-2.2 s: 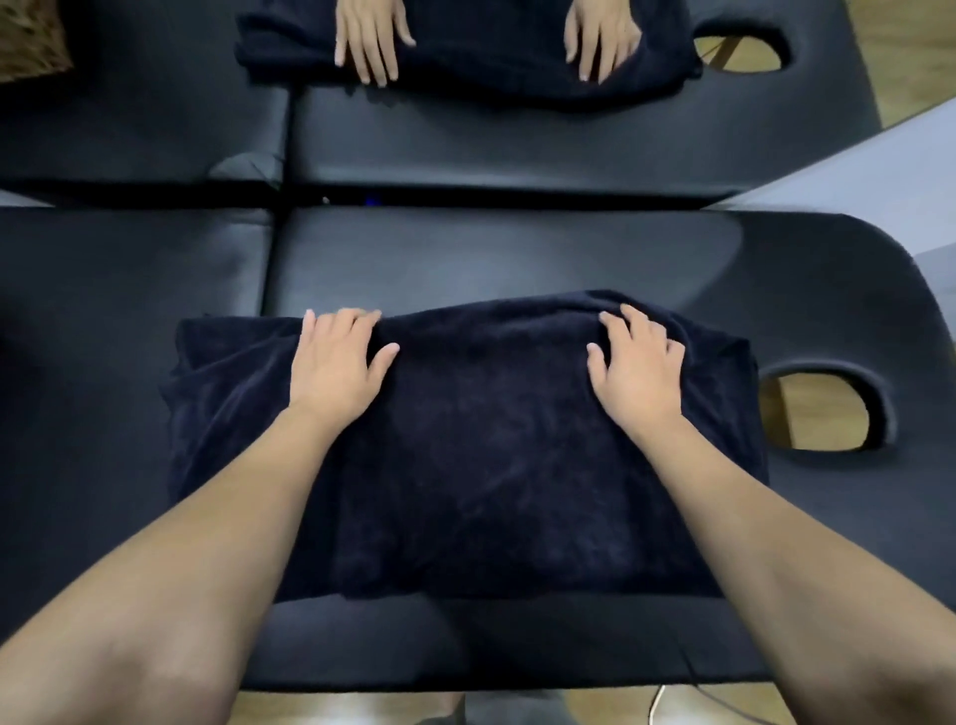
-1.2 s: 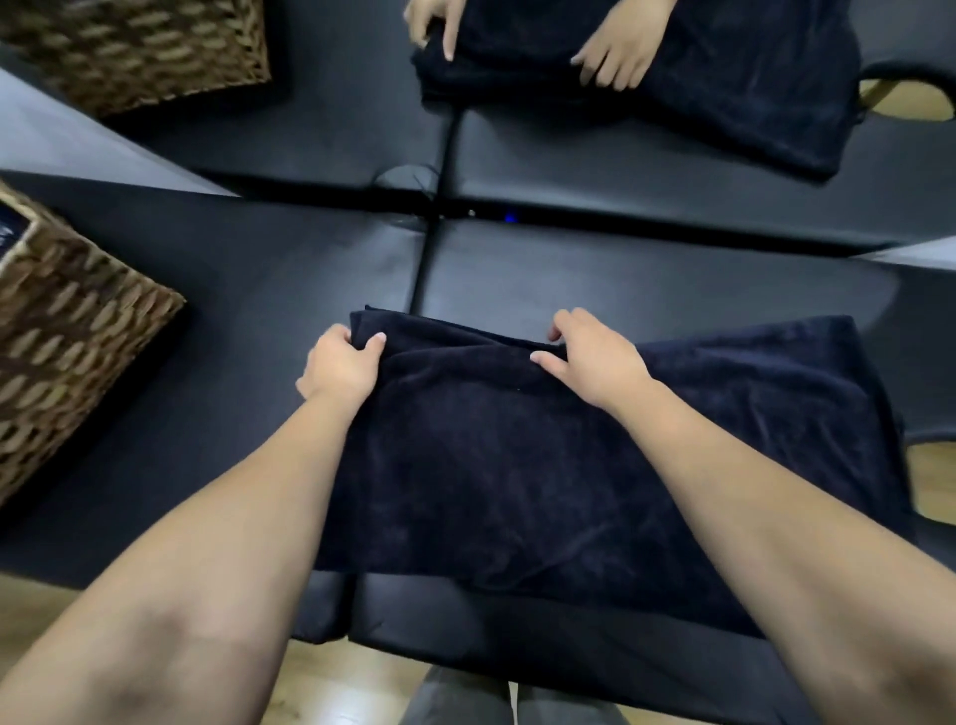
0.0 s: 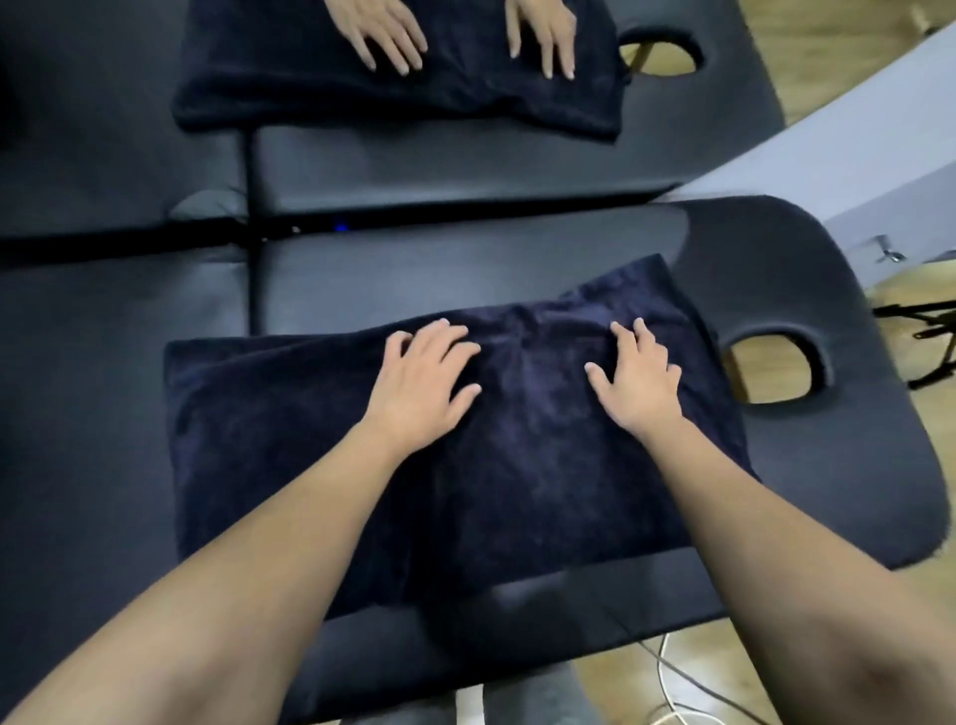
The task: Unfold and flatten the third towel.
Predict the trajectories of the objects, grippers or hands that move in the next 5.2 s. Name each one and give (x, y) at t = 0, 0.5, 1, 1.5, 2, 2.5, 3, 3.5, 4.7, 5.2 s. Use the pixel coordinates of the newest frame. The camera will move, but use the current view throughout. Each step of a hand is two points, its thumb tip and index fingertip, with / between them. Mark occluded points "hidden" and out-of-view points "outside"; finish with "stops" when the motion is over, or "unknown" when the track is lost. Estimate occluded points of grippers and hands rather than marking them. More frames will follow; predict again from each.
dark navy towel: (456, 448) (403, 424) (430, 428) (436, 426) (448, 454) (456, 462) (439, 454) (443, 460) (456, 463) (464, 463)
left hand: (482, 394)/(475, 359) (699, 549)/(700, 466) (710, 583)/(712, 533) (720, 603)/(706, 580) (753, 649)/(718, 603) (744, 578)/(707, 585) (713, 500)/(691, 480) (732, 527)/(704, 463) (754, 537)/(729, 461) (744, 538)/(723, 470)
right hand: (600, 369)/(630, 335) (721, 458)/(748, 455) (790, 542)/(820, 566) (767, 528)/(774, 539) (781, 600)/(818, 630) (807, 616)/(831, 643) (769, 510)/(772, 507) (787, 542)/(795, 535) (795, 456)/(815, 460) (803, 462)/(814, 462)

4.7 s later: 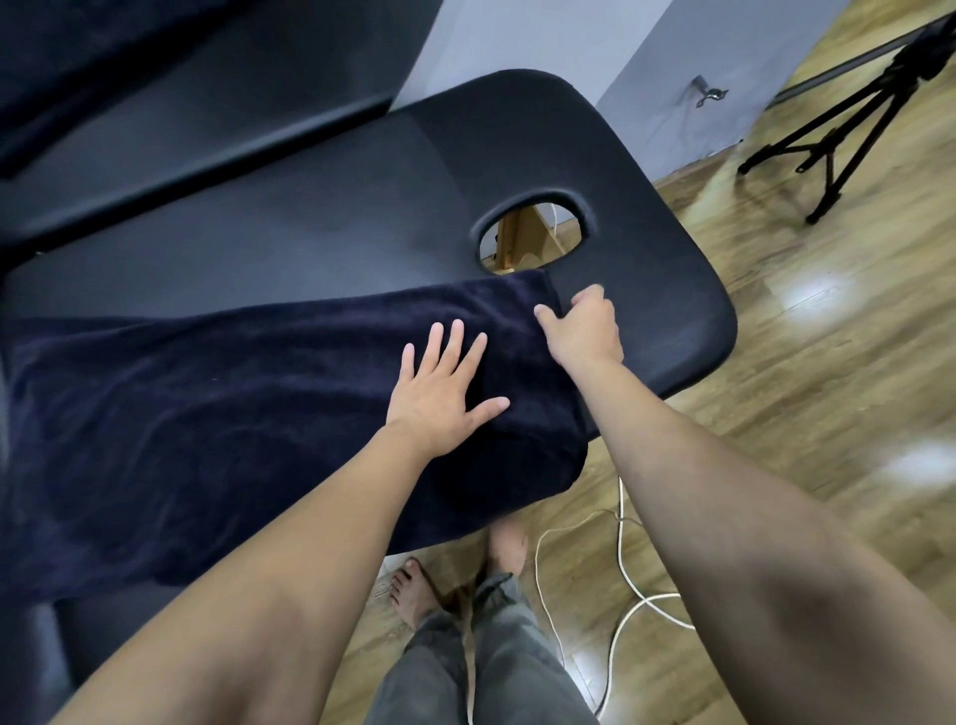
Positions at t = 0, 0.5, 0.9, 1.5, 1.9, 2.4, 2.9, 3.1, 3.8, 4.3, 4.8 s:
dark navy towel: (299, 429) (309, 427) (302, 422) (294, 407) (294, 407) (294, 407) (311, 415) (298, 419) (302, 446) (306, 439) (296, 438)
left hand: (502, 395)/(476, 334) (491, 399)/(467, 344) (493, 378)/(466, 316) (582, 472)/(547, 378) (557, 428)/(494, 372) (569, 473)/(528, 488) (541, 475)/(518, 522) (544, 483)/(544, 496) (582, 550)/(591, 555) (623, 419)/(558, 455) (577, 505)/(551, 483)
right hand: (542, 308)/(572, 307) (550, 312)/(571, 309) (556, 309)/(567, 273) (663, 417)/(652, 344) (641, 371)/(600, 328) (632, 366)/(587, 355) (596, 358)/(543, 367) (584, 347)/(537, 360) (594, 339)/(542, 350) (563, 336)/(555, 343) (567, 318)/(549, 320)

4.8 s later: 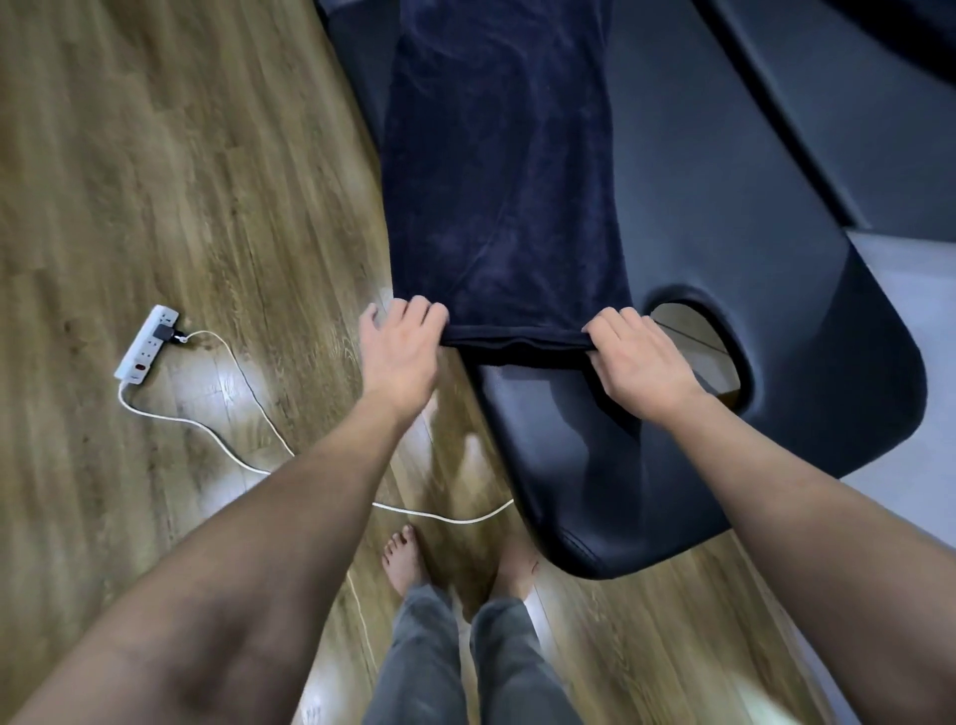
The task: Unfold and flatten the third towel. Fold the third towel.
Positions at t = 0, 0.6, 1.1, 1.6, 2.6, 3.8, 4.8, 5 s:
dark navy towel: (500, 164) (505, 186) (506, 200) (502, 191) (511, 211) stops
left hand: (413, 349)/(436, 326) (432, 303)/(420, 325) (500, 355)/(484, 323) (466, 322)/(462, 306) (505, 287)/(481, 306) (512, 254)/(488, 289) (508, 285)/(489, 272) (511, 222)/(487, 258)
right hand: (600, 351)/(598, 341) (607, 316)/(615, 314) (561, 350)/(568, 319) (571, 327)/(579, 312) (542, 334)/(567, 314) (539, 300)/(553, 284) (538, 242)/(557, 270) (541, 248)/(557, 254)

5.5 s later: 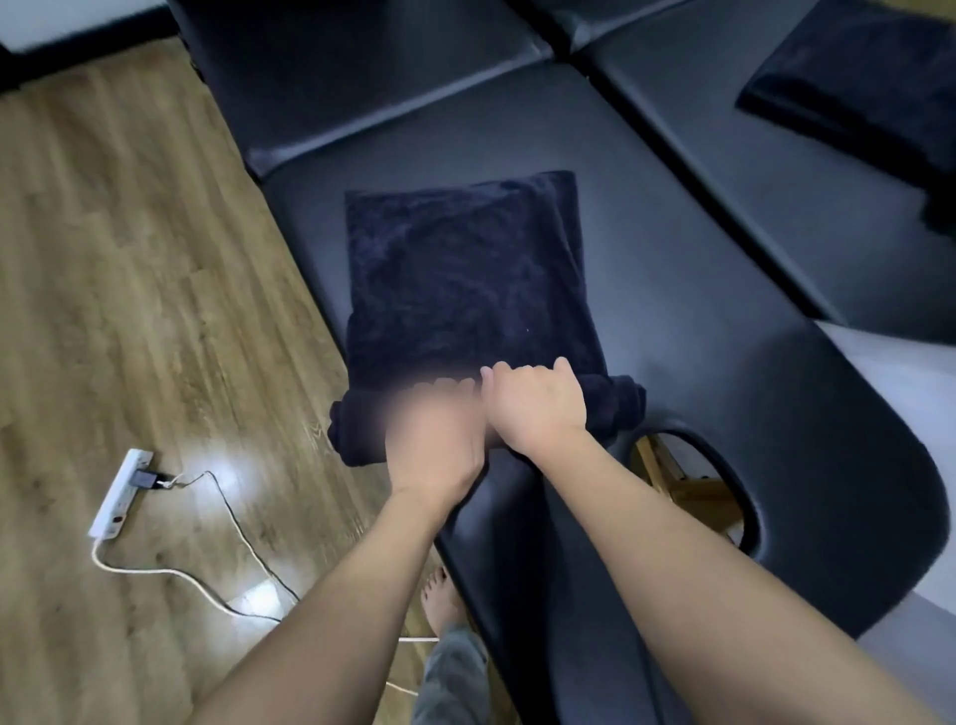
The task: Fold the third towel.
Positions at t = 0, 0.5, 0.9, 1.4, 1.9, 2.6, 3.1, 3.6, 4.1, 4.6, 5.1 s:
dark navy towel: (475, 329) (479, 319) (479, 310) (479, 300) (480, 287) (475, 267) (482, 278) (472, 273) (472, 259) stops
left hand: (471, 400)/(456, 405) (465, 355)/(458, 387) (465, 336)/(452, 370) (470, 345)/(461, 345) (466, 313)/(458, 335) (457, 264)/(449, 301) (467, 253)/(449, 291) (464, 282)/(448, 292) (460, 262)/(451, 263) (467, 220)/(449, 252) (455, 236)/(450, 251)
right hand: (493, 370)/(513, 397) (495, 373)/(515, 377) (501, 346)/(517, 357) (502, 311)/(519, 340) (499, 302)/(516, 321) (486, 277)/(505, 295) (495, 293)/(514, 298) (488, 246)/(506, 281) (489, 236)/(505, 259) (494, 236)/(507, 268) (494, 216)/(505, 247)

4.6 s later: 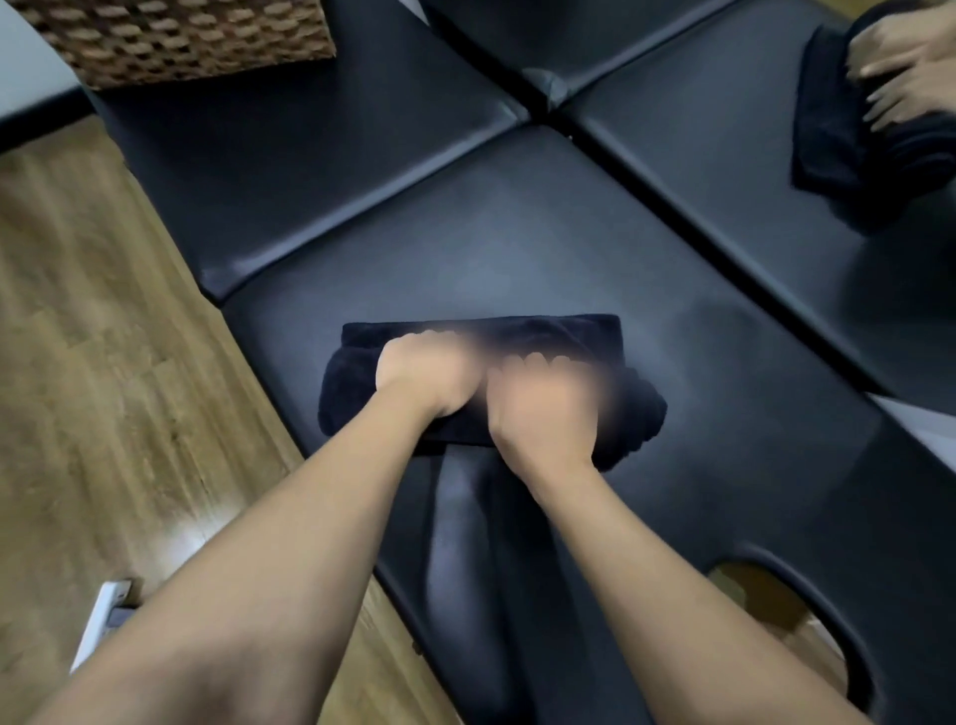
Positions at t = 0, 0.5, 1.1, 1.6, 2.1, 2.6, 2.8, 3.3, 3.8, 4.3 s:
dark navy towel: (487, 389) (486, 387) (487, 387) (488, 404) (505, 431) (514, 443) (512, 455) (490, 413) hidden hidden
left hand: (469, 339)/(451, 374) (460, 367)/(454, 378) (471, 376)/(448, 381) (461, 351)/(445, 384) (479, 368)/(478, 389) (513, 392)/(478, 424) (505, 398)/(479, 432) (416, 292)/(420, 339) unknown
right hand: (508, 365)/(526, 395) (502, 335)/(516, 362) (503, 333)/(524, 353) (505, 349)/(507, 359) (519, 354)/(586, 328) (527, 396)/(551, 413) (515, 400)/(552, 409) (457, 344)/(531, 273) unknown

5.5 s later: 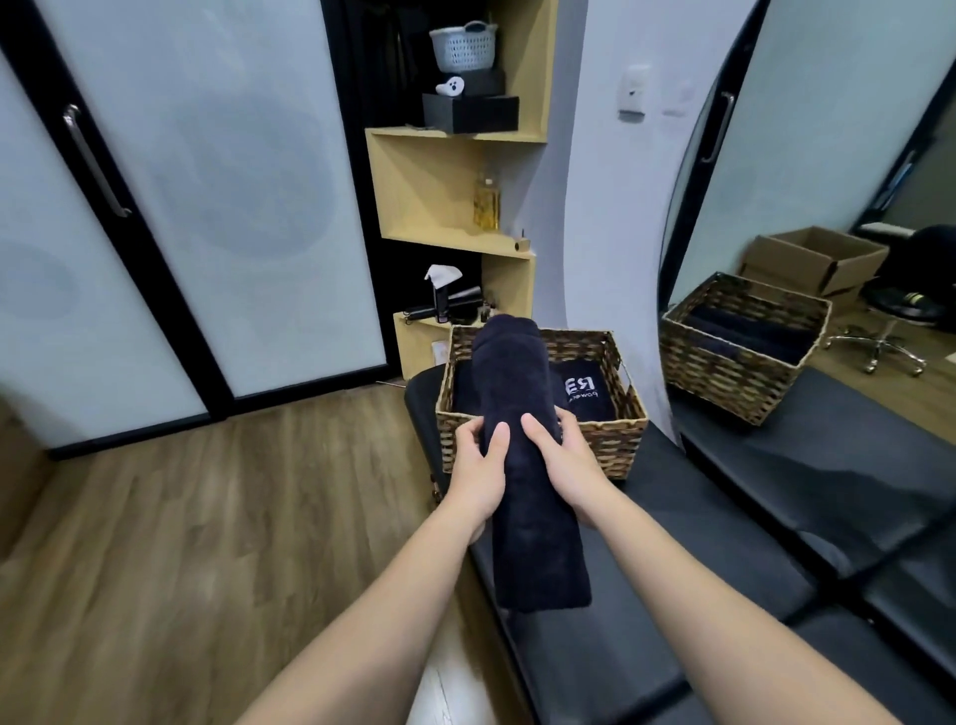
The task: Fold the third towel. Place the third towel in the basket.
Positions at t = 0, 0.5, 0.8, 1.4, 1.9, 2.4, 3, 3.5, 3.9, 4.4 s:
dark navy towel: (526, 463) (523, 370) (537, 346) (580, 336) (585, 361) (599, 381) stops
left hand: (506, 420)/(491, 418) (506, 336)/(502, 338) (533, 318)/(528, 325) (579, 326)/(576, 328) (581, 336)/(575, 371) (598, 362)/(584, 389) (589, 349)/(594, 344) (584, 359)/(593, 343) (595, 363)/(600, 347) (585, 373)/(607, 344)
right hand: (521, 414)/(535, 406) (523, 338)/(538, 333) (536, 315)/(558, 317) (577, 324)/(595, 308) (575, 358)/(598, 348) (591, 380)/(616, 373) (590, 374)/(613, 370) (580, 383)/(612, 376) (579, 399)/(618, 380) (570, 406)/(617, 374)

